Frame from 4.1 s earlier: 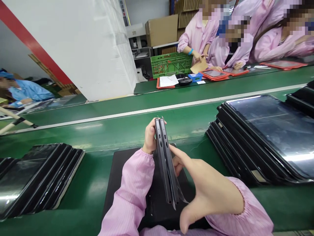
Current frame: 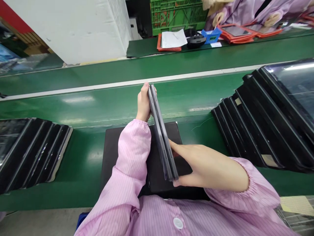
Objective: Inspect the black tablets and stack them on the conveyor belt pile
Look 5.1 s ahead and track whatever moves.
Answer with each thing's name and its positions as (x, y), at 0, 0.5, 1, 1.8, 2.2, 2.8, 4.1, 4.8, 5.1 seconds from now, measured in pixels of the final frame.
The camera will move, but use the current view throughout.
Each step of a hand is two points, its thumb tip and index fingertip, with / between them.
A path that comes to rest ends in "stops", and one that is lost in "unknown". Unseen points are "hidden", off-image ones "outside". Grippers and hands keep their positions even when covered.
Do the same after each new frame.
black tablet with grey back: (165, 134) (166, 135) (168, 136) (169, 138) (171, 140) (173, 144) (181, 166) (185, 170) (190, 173)
black tablet with grey back: (159, 134) (161, 135) (162, 137) (164, 139) (165, 140) (167, 144) (174, 166) (177, 169) (181, 171)
left hand: (141, 79)/(155, 92) (140, 77)/(156, 91) (142, 75)/(158, 92) (144, 74)/(158, 92) (147, 73)/(160, 91) (152, 74)/(163, 92) (160, 71)/(173, 102) (166, 77)/(176, 104) (171, 79)/(180, 107)
right hand: (174, 184)/(161, 139) (170, 200)/(162, 143) (172, 199)/(164, 146) (174, 203)/(166, 150) (176, 200)/(167, 156) (180, 206)/(173, 164) (182, 203)/(174, 166) (179, 199)/(176, 168) (176, 184)/(178, 165)

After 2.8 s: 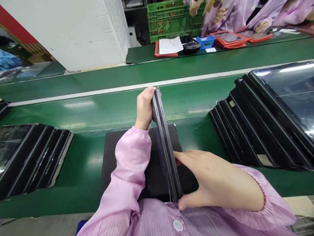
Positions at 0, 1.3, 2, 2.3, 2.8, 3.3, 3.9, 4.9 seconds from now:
black tablet with grey back: (169, 146) (176, 167) (180, 170) (184, 172) (185, 174) (185, 175) (185, 176) (202, 114)
black tablet with grey back: (164, 146) (169, 166) (173, 169) (176, 171) (177, 173) (177, 174) (177, 175) (188, 120)
left hand: (148, 81)/(159, 97) (153, 80)/(167, 106) (159, 85)/(170, 108) (163, 86)/(174, 110) (164, 90)/(176, 115) (167, 95)/(176, 118) (166, 98)/(174, 117) unknown
right hand: (177, 206)/(170, 165) (179, 203)/(171, 168) (175, 198)/(172, 168) (171, 183)/(174, 166) (173, 190)/(174, 167) (172, 196)/(176, 171) (171, 186)/(175, 167) (189, 153)/(195, 134)

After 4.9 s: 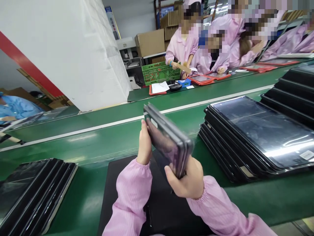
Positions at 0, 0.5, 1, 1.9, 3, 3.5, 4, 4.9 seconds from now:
black tablet with grey back: (171, 138) (178, 165) (182, 162) (154, 191) (138, 177) (142, 180) (139, 176) (135, 183)
black tablet with grey back: (164, 142) (169, 166) (172, 163) (149, 202) hidden hidden hidden hidden
clear plastic film: hidden hidden hidden (152, 194) hidden hidden hidden (133, 182)
right hand: (169, 165)/(167, 150) (171, 191)/(178, 192) (174, 191)/(181, 185) (167, 189)/(164, 180) unknown

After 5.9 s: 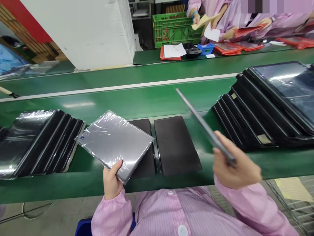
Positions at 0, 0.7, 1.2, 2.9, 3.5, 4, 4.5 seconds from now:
black tablet with grey back: (116, 143) (122, 146) (129, 142) (143, 138) (133, 141) (134, 140) (135, 140)
clear plastic film: (116, 142) (121, 145) (129, 142) hidden (110, 186) (103, 151) (135, 140)
left hand: (121, 159)/(116, 158) (118, 162)/(114, 168) (130, 168)/(127, 160) (138, 168)/(132, 164) (129, 166)/(124, 175) unknown

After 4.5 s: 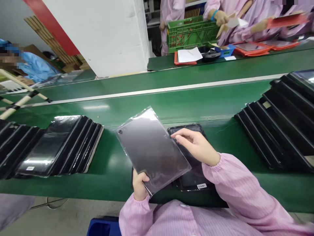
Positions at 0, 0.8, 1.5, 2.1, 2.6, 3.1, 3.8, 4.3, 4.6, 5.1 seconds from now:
black tablet with grey back: (193, 159) (193, 159) (193, 159) (193, 159) (194, 162) (194, 166) (216, 163) outside outside outside
black tablet with grey back: (153, 151) (166, 156) (151, 159) (178, 161) (197, 165) (189, 166) (212, 163) outside outside outside
right hand: (174, 134)/(171, 136) (159, 140)/(157, 124) (166, 165)/(168, 162) (199, 164)/(196, 150) (216, 166)/(211, 157) (212, 176)/(210, 153) (274, 197)/(255, 146) unknown

